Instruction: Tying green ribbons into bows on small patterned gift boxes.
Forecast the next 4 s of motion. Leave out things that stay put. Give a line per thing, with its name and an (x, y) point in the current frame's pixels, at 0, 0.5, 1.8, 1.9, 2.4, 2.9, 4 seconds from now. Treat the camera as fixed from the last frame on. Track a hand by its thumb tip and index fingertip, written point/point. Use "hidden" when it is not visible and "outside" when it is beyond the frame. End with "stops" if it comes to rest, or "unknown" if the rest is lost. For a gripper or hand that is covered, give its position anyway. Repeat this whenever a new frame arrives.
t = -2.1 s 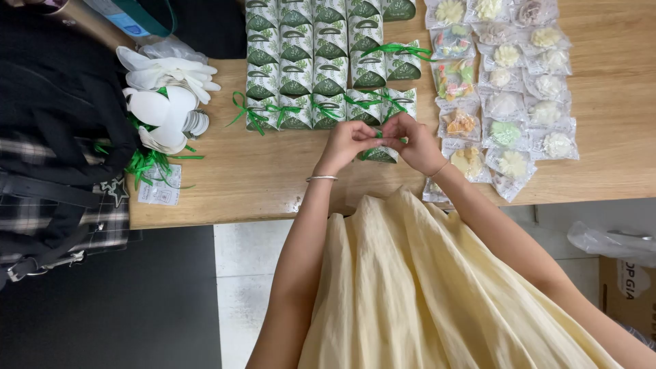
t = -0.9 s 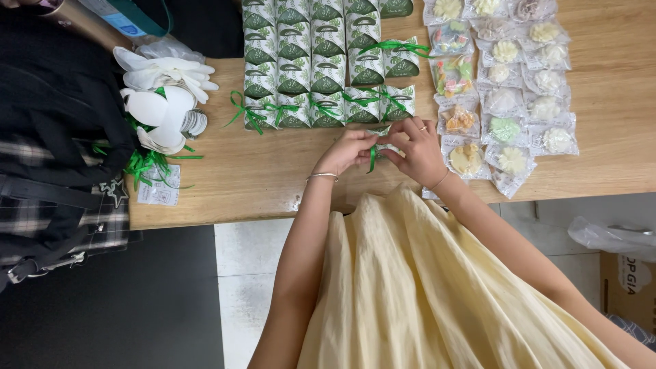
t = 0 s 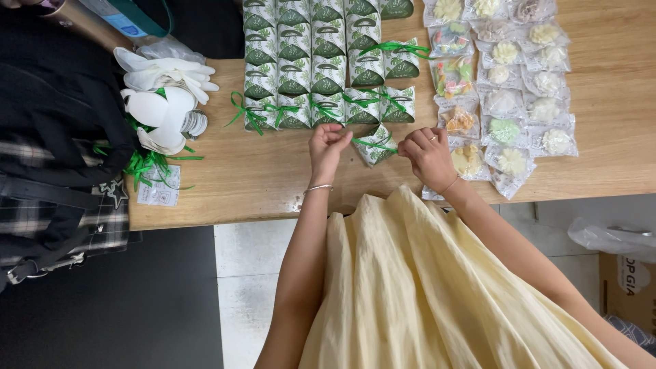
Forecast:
green leaf-patterned gift box: (374, 146) (373, 146) (414, 9) (412, 9) (405, 32) stops
green leaf-patterned gift box: (396, 7) (396, 7) (396, 7) (396, 7) (396, 7) outside (371, 161)
green ribbon: (374, 146) (373, 146) outside outside (407, 18) stops
left hand: (350, 134)/(340, 127) (351, 134)/(340, 133) (344, 159)/(341, 164) (344, 159)/(341, 164) (345, 159)/(341, 164) (343, 156)/(340, 160) (263, 176)/(261, 176)
right hand: (406, 152)/(403, 150) (405, 157)/(403, 156) outside outside (416, 10)/(410, 2) outside (378, 161)/(376, 156)

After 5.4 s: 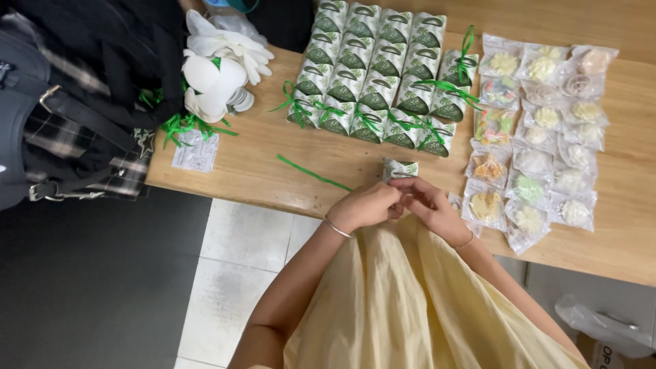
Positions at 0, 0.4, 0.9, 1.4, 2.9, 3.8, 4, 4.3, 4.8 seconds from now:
green leaf-patterned gift box: (401, 172) (407, 167) (407, 173) (408, 176) (414, 171) (410, 168) (408, 169) (409, 163) (413, 167)
green ribbon: (328, 181) (422, 219) (402, 211) (397, 212) (406, 212) (415, 192) (422, 178) (423, 165) (435, 164)
left hand: (395, 216)/(394, 212) (417, 194)/(414, 185) (403, 154)/(402, 151) (419, 167)/(406, 165) (415, 165)/(410, 160) (408, 152)/(398, 156) (400, 136)/(393, 142) (398, 122)/(392, 130) (424, 122)/(417, 130)
right hand: (404, 199)/(396, 183) (426, 197)/(420, 199) (418, 194)/(412, 194) (415, 183)/(410, 183) (417, 180)/(415, 171) (417, 183)/(414, 171) (433, 186)/(431, 178) (466, 178)/(456, 174) (465, 160)/(447, 165)

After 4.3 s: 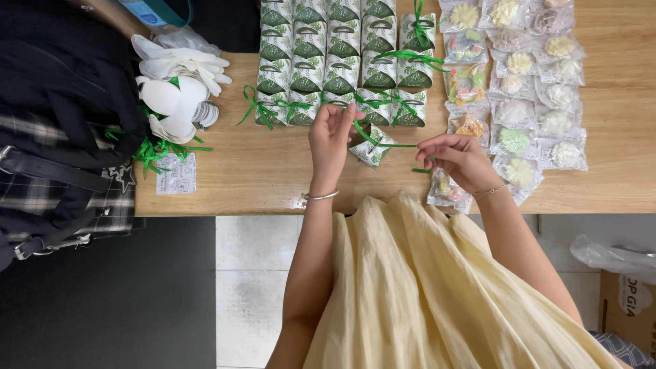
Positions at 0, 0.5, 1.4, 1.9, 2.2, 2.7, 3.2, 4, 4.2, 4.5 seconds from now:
green leaf-patterned gift box: (372, 147) (374, 151) (380, 153) (378, 155) (386, 144) (391, 148) (385, 140) (382, 144) (384, 144) (386, 151)
green ribbon: (387, 146) (396, 144) (391, 133) (388, 133) (404, 149) (403, 137) (393, 149) (385, 166) (393, 162) (389, 153)
left hand: (351, 107)/(348, 116) (371, 104)/(367, 113) (384, 115)/(378, 119) (387, 119)/(381, 119) (394, 146)/(393, 135) (399, 147)/(391, 144) (395, 152)/(384, 153) (388, 146)/(384, 145) (389, 142)/(385, 141) (384, 141)/(385, 138)
right hand: (434, 149)/(424, 148) (429, 132)/(413, 140) (398, 125)/(392, 128) (384, 150)/(387, 157) (408, 132)/(397, 144) (399, 140)/(391, 147) (396, 163)/(389, 143) (395, 156)/(390, 157) (402, 150)/(397, 144) (394, 159)/(389, 141)

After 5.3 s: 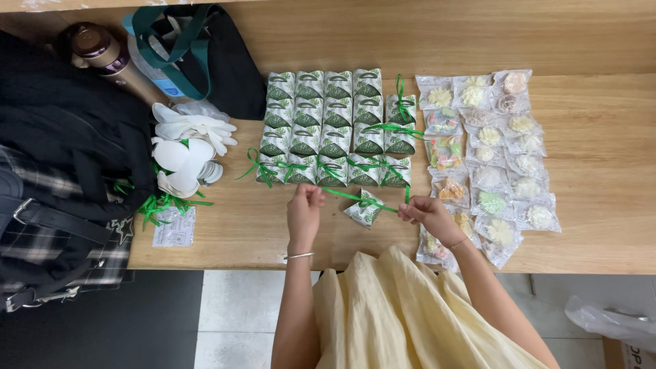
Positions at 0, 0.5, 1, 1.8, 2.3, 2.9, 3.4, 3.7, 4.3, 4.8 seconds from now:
green leaf-patterned gift box: (364, 209) (370, 205) (368, 205) (368, 207) (370, 228) (373, 215) (371, 212) (375, 218) (379, 223) (381, 224)
green ribbon: (366, 202) (366, 201) (372, 206) (369, 208) (372, 215) (380, 208) (374, 206) (383, 205) (386, 206) (384, 214)
left hand: (319, 188)/(318, 192) (299, 191)/(296, 195) (321, 213)/(315, 189) (367, 212)/(363, 204) (370, 202)/(368, 211) (363, 212)/(355, 224) (367, 192)/(372, 194) (379, 201)/(378, 199) (383, 210)/(381, 208) (384, 220)/(384, 205)
right hand: (406, 204)/(404, 214) (419, 207)/(426, 207) (415, 221)/(418, 193) (375, 218)/(378, 213) (383, 211)/(387, 215) (395, 204)/(388, 208) (393, 207)/(383, 208) (391, 206)/(384, 202) (390, 210)/(392, 205) (389, 215)/(383, 211)

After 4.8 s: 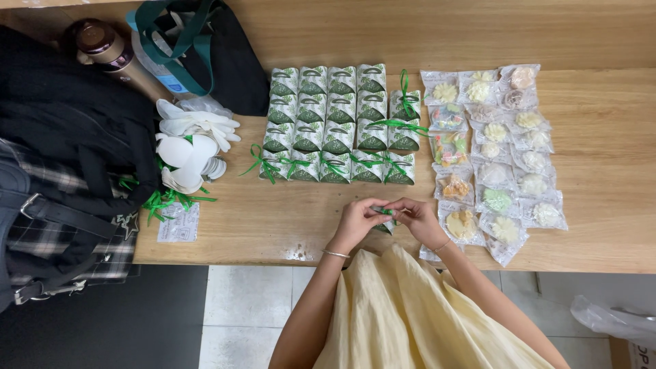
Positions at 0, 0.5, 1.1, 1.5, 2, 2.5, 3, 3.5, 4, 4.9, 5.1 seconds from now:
left hand: (387, 218)/(388, 203) (385, 218)/(385, 208) (388, 218)/(383, 216) (384, 214)/(379, 210) (381, 210)/(374, 210) (377, 214)/(372, 211) (377, 217)/(373, 215) (381, 215)/(376, 214) (375, 211)/(374, 210) (359, 196)/(355, 199) (365, 198)/(360, 201)
right hand: (393, 213)/(386, 209) (390, 218)/(385, 216) (393, 210)/(394, 211) (390, 213)/(394, 209) (383, 221)/(379, 205) (385, 215)/(381, 208) (387, 216)/(382, 215) (386, 212)/(383, 212) (388, 221)/(386, 213) (399, 209)/(400, 208) (405, 211)/(404, 210)

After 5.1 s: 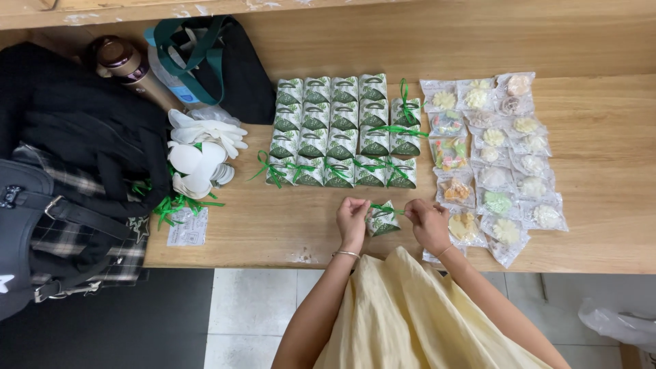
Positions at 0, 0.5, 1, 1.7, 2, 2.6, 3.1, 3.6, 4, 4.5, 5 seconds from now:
green leaf-patterned gift box: (382, 219) (379, 219) (375, 220) (428, 73) (410, 81) (400, 85) stops
green ribbon: (384, 210) (384, 214) (382, 214) (438, 67) (415, 74) (404, 78) (398, 78) stops
left hand: (368, 201)/(364, 204) (356, 201)/(356, 196) (339, 223)/(338, 224) (344, 228)/(340, 228) (343, 227)/(340, 226) (345, 227)/(341, 226) (310, 218)/(312, 215) (190, 215)/(182, 215) (198, 206)/(182, 212) (197, 207)/(200, 215) (205, 201)/(204, 209)
right hand: (408, 214)/(407, 212) (406, 212)/(408, 196) (383, 233)/(379, 205) (429, 88)/(439, 60) (410, 88)/(417, 65) (412, 95)/(418, 63) (430, 208)/(426, 205) (405, 222)/(397, 217) (406, 227)/(400, 222) (402, 236)/(394, 231) (396, 240)/(390, 236)

